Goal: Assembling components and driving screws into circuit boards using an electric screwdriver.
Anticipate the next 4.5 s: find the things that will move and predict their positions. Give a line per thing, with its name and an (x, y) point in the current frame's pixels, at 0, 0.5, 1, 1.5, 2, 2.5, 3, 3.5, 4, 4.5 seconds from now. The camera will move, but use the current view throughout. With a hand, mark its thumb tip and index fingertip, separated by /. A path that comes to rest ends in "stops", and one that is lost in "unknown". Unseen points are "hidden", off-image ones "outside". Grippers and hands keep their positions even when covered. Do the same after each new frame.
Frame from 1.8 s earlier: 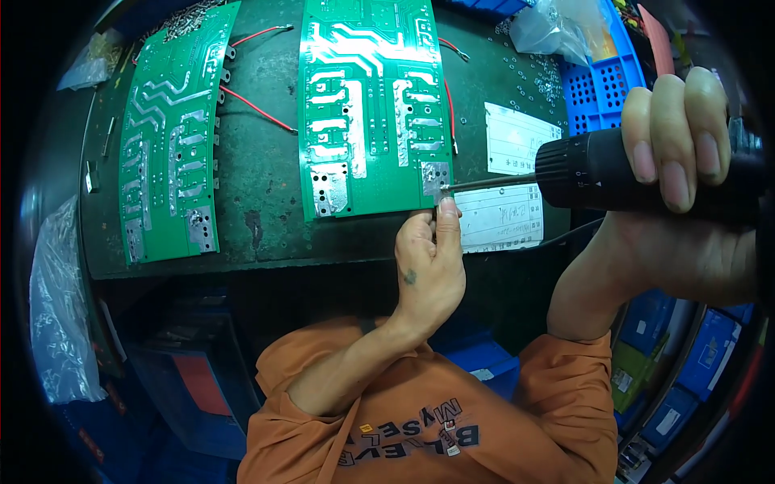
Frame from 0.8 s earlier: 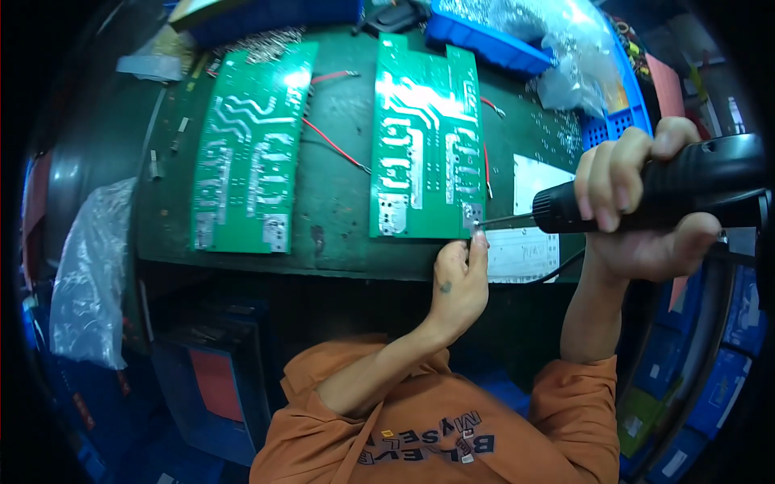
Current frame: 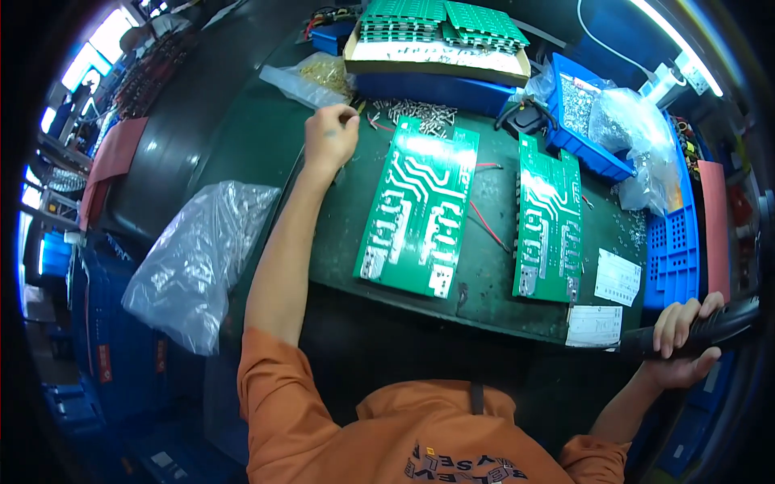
green circuit board: (549, 224) (549, 224) (549, 224) (549, 224) (549, 224) (549, 224) (549, 224) (549, 224) (549, 224) (545, 242)
metal terminal pin: hidden hidden hidden hidden hidden (562, 364) (549, 339) (521, 323) (532, 298) hidden
small silver screw: hidden hidden (484, 347) (511, 368) (521, 370) (551, 316) hidden hidden hidden hidden
left hand: (359, 120)/(354, 117) (371, 110)/(364, 109) (482, 348)/(484, 342) (506, 371)/(511, 361) (520, 372)/(520, 369) (538, 312)/(560, 317) (531, 341)/(536, 315) (501, 324)/(514, 319) (511, 302)/(522, 303) (523, 298)/(526, 300)

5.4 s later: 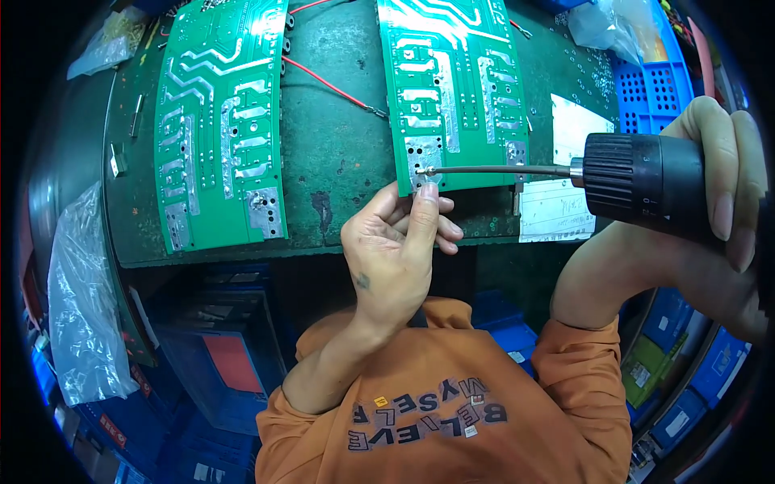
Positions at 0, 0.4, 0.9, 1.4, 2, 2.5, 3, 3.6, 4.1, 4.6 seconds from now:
black electric screwdriver: hidden hidden hidden hidden hidden hidden (737, 339) hidden (749, 323) (734, 321)
green circuit board: (454, 88) (453, 85) (454, 77) (456, 77) (456, 67) (463, 52) stops
metal terminal pin: (116, 160) (116, 160) (116, 160) (116, 160) (116, 160) (116, 160) (131, 132) (117, 153) (104, 174) (123, 183)
metal terminal pin: (137, 116) (137, 116) (137, 116) (137, 116) (137, 116) (137, 116) (137, 116) (156, 107) (110, 180) (124, 178)
left hand: (434, 189)/(441, 189) (436, 190)/(445, 187) (439, 187)/(453, 192) (441, 188)/(455, 187) (448, 183)/(461, 189) (434, 218)/(419, 206) (135, 144)/(129, 122) (156, 116)/(161, 91) (93, 160)/(102, 146) (111, 154)/(116, 145)

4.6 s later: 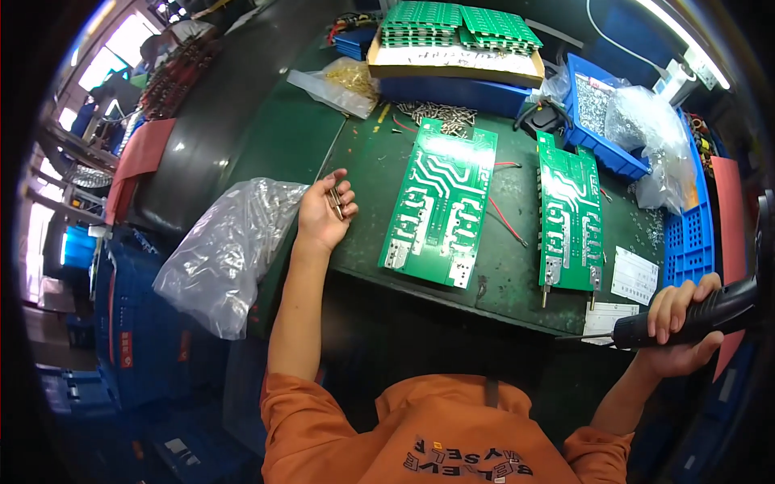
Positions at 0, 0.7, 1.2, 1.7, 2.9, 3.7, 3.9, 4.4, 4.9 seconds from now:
black electric screwdriver: (687, 319) (692, 300) (697, 322) (653, 352) (665, 302) (676, 272) (673, 241) (718, 234) (711, 194)
metal terminal pin: (334, 203) hidden hidden hidden hidden (431, 364) (432, 356) hidden hidden
metal terminal pin: (339, 201) hidden hidden hidden hidden (439, 343) (438, 347) hidden hidden
small silver screw: hidden hidden (399, 199) (450, 345) (526, 291) (508, 268) (514, 249) hidden hidden
left hand: (333, 178)/(341, 175) (410, 116)/(412, 111) (391, 199)/(391, 194) (442, 341)/(447, 338) (507, 288)/(528, 288) (437, 328)/(452, 318) (438, 323)/(453, 322) (508, 252)/(529, 251) (514, 274)/(516, 280)
right hand: (719, 341)/(699, 293) (713, 317)/(700, 285) (732, 345)/(717, 294) unknown

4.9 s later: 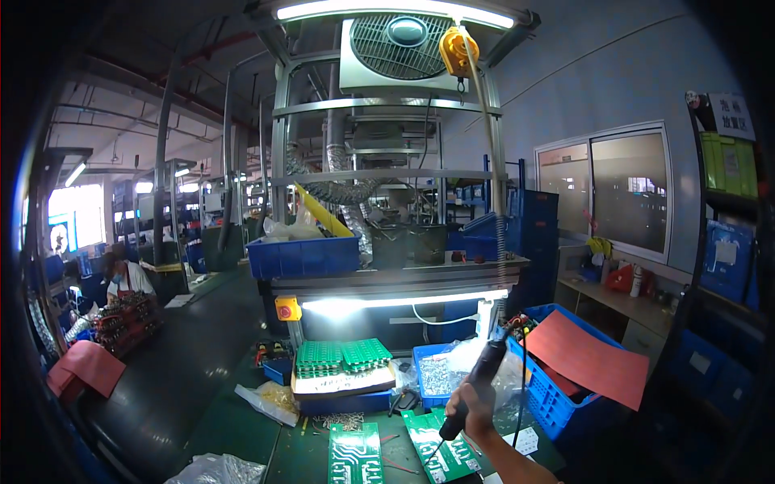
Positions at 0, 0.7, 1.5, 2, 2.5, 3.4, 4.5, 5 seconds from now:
black electric screwdriver: (475, 387) (481, 337) stops
left hand: outside (352, 458)/(354, 463) (316, 373)/(315, 380) (333, 365)/(321, 367) (317, 381)/(316, 379) (306, 335)/(307, 342) (306, 369)/(307, 375) (310, 373)/(315, 380)
right hand: (462, 387)/(461, 386) (453, 374)/(469, 337) (445, 319)/(405, 317) (472, 326)/(423, 326) outside (435, 104)/(431, 107) (447, 101)/(431, 99) (453, 106)/(444, 106)

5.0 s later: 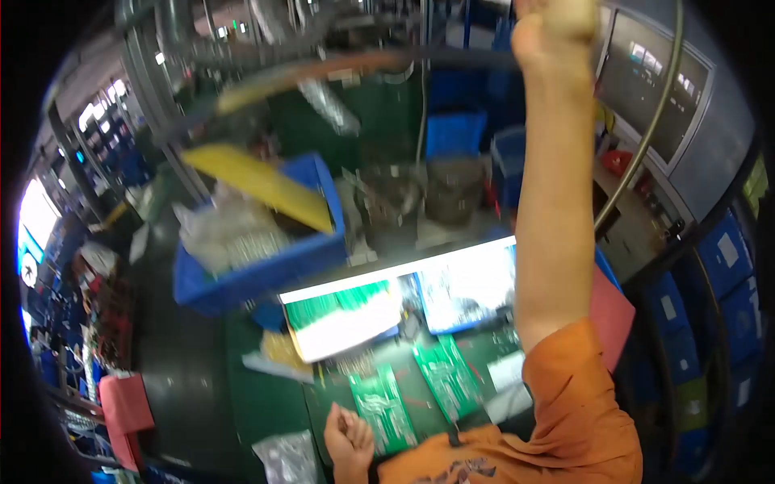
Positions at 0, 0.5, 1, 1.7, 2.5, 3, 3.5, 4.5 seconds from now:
left hand: (335, 406)/(348, 424) (355, 449)/(364, 448) (385, 474)/(391, 470) (420, 457)/(428, 453) (420, 453)/(429, 449) (420, 454)/(428, 451) (407, 454)/(418, 452) (314, 459)/(326, 463)
right hand: outside (577, 381)/(570, 383) (543, 260)/(539, 250) (488, 211)/(488, 206) (488, 211)/(486, 206) (488, 213)/(487, 208) (496, 253)/(493, 237) outside

